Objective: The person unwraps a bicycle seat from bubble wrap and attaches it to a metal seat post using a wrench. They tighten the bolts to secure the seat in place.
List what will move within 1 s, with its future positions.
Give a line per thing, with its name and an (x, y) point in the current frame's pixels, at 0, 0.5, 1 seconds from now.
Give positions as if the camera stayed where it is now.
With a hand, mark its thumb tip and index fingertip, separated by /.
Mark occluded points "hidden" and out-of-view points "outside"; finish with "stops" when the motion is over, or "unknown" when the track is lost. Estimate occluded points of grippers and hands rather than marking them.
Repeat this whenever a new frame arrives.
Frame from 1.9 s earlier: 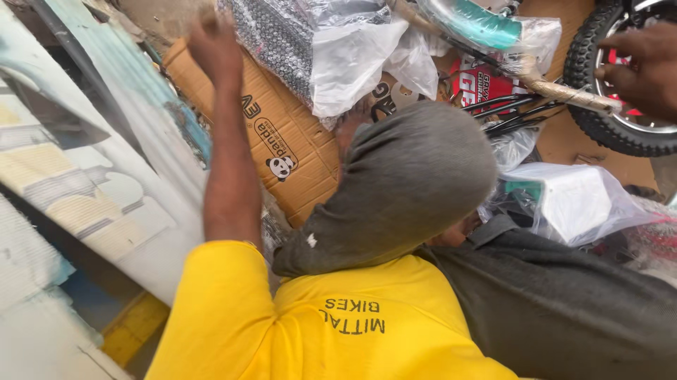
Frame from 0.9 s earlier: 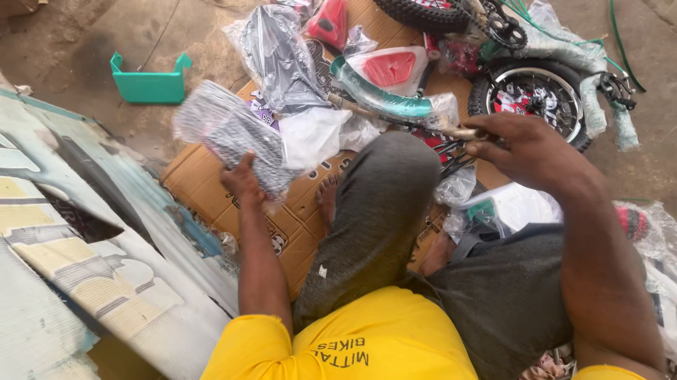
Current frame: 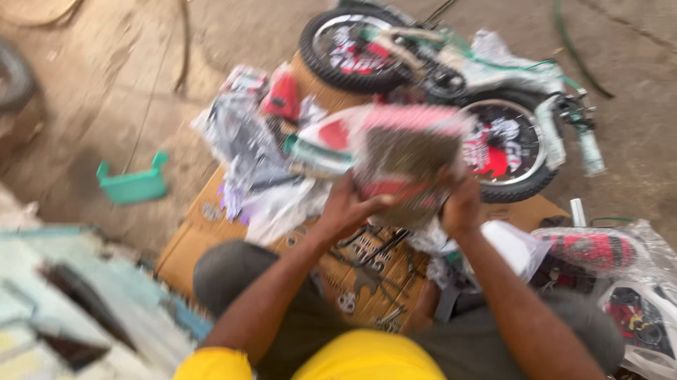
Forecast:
bubble-wrapped red and black seat: (409, 160) (422, 251) (388, 276)
left hand: (388, 204)/(373, 171) (384, 239)/(385, 235) (349, 218)/(363, 195)
right hand: (450, 170)/(443, 161) (460, 267)/(453, 262) (445, 256)/(432, 241)

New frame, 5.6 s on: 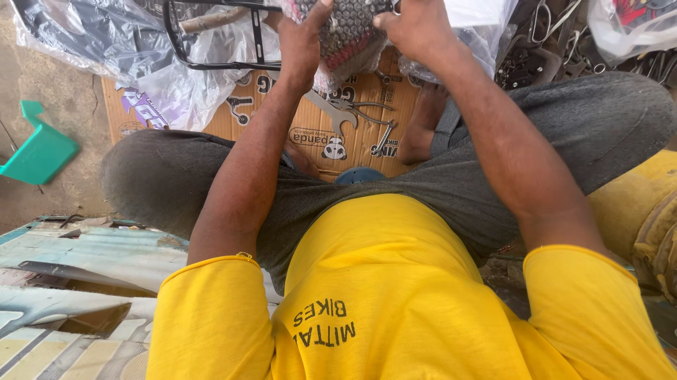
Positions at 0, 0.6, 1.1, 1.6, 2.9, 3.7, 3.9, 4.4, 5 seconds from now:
bubble-wrapped red and black seat: (344, 30) (337, 34) (340, 24) (339, 14) outside stops
left hand: (326, 6)/(327, 4) (325, 7)/(334, 26) (327, 4)/(330, 39) outside/(321, 33) outside/(335, 34) outside/(339, 25) stops

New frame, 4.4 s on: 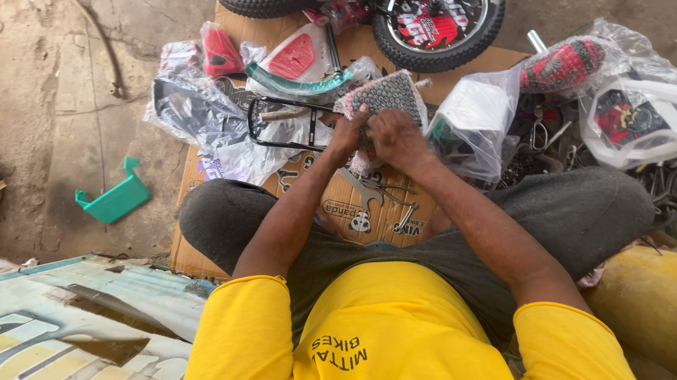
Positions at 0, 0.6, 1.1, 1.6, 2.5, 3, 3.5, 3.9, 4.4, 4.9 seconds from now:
bubble-wrapped red and black seat: (383, 108) (385, 107) (381, 109) (382, 109) (378, 120) (376, 121) (379, 123) (384, 122) (382, 129) (380, 131)
left hand: (368, 104)/(370, 129) (369, 102)/(372, 128) (369, 99)/(372, 128) (369, 99)/(374, 124) (367, 101)/(361, 128) (367, 102)/(363, 130) (371, 104)/(365, 131) (371, 105)/(369, 133) (355, 92)/(366, 106) (307, 64)/(334, 64)
right hand: (373, 134)/(377, 132) (376, 130)/(379, 129) (376, 125)/(379, 126) (374, 127)/(381, 126) (375, 127)/(380, 123) (380, 127)/(386, 123) (380, 130)/(391, 125) (383, 135)/(378, 134) unknown

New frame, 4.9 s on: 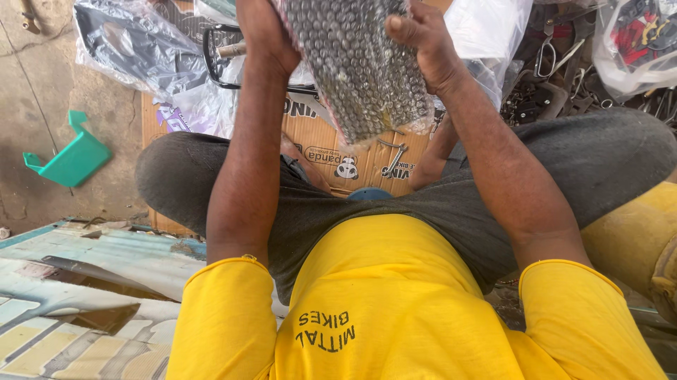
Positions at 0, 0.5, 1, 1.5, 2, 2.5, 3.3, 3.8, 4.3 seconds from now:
bubble-wrapped red and black seat: (360, 63) (372, 51) (359, 20) (361, 22) (372, 32) (365, 35) (367, 25) (369, 28) (372, 32)
left hand: outside (317, 2)/(315, 5) outside outside outside outside outside (341, 1)/outside (339, 0)/outside
right hand: (393, 25)/outside outside outside (388, 6)/(389, 8) outside outside/(411, 3) outside (408, 14)/(397, 20) (421, 9)/(401, 19)

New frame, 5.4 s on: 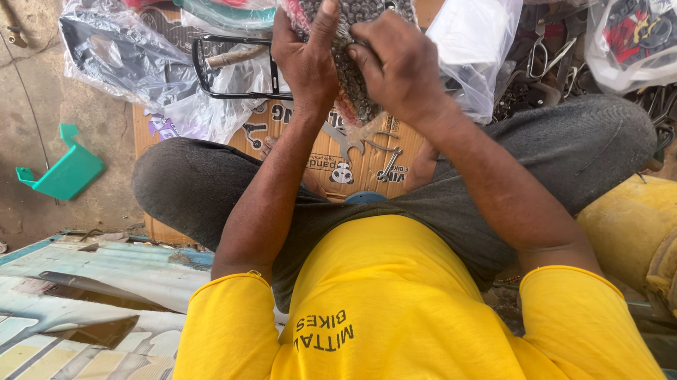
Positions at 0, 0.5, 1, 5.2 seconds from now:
bubble-wrapped red and black seat: (351, 44) (357, 36) (350, 44) (307, 9)
black metal carrier rack: (249, 68) (249, 68) (249, 68) (296, 11)
left hand: (327, 13)/(322, 13) (311, 9)/(309, 15) (324, 11)/(315, 8) unknown
right hand: (352, 48)/(356, 34) (341, 68)/(342, 70) (372, 52)/(353, 37) (331, 30)/(350, 22)

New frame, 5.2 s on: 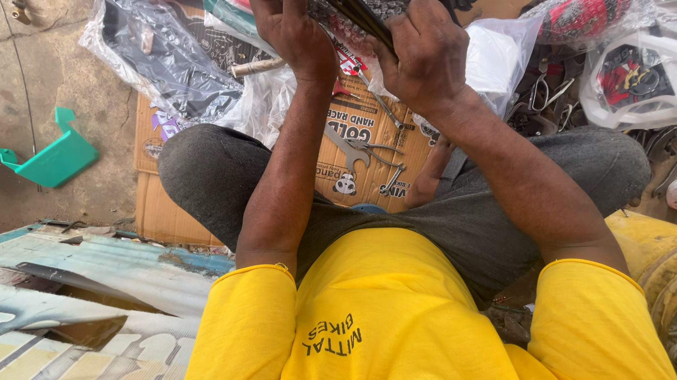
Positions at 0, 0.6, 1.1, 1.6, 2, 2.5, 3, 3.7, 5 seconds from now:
bubble-wrapped red and black seat: (354, 19) (354, 17) (376, 13) (376, 15) (371, 14) (361, 10) (368, 16) (360, 19) (397, 45)
black metal carrier rack: (365, 19) (332, 31) (380, 18) (379, 15) (378, 26) (379, 30) (381, 34) stops
small metal nut: hidden hidden hidden (398, 37) (383, 19) (381, 24) (386, 31) (381, 29) (378, 29)
right hand: (373, 41)/(393, 36) (347, 80)/(389, 62) outside (405, 39)/(396, 28) (386, 19)/(389, 20) (381, 27)/(382, 16) (380, 39)/(396, 39) (385, 44)/(397, 43) (460, 10)/(476, 23)

